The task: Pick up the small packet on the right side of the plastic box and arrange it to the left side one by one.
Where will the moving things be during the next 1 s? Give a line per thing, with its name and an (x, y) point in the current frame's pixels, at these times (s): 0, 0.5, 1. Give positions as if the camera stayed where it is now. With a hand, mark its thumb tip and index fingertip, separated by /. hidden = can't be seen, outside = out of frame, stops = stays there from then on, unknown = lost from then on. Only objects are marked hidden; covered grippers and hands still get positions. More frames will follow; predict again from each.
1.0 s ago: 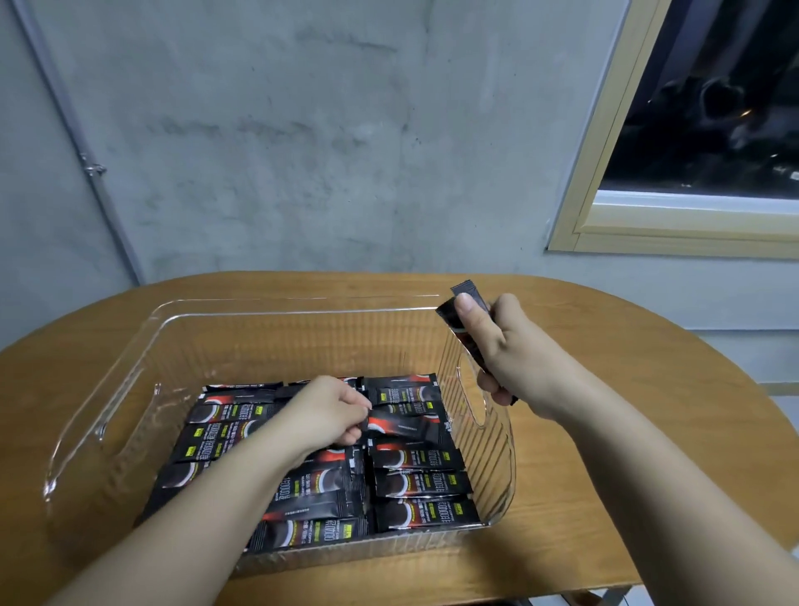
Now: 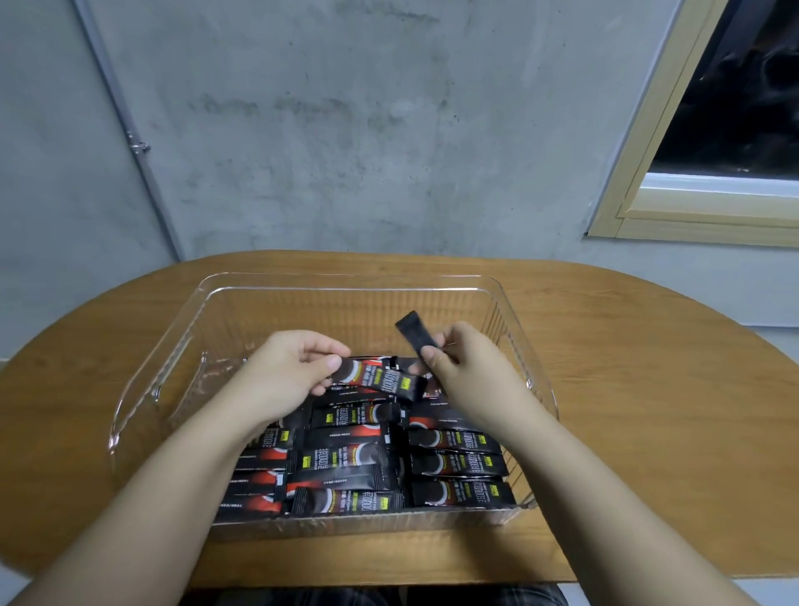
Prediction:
black coffee packet with yellow label: (376, 377) (433, 383) (437, 395)
black coffee packet: (424, 346) (465, 328) (452, 345)
left hand: (336, 361)/(350, 356) (397, 369)/(405, 373) (424, 358)/(441, 316)
right hand: (422, 342)/(431, 350) (487, 325)/(466, 312) (467, 328)/(455, 317)

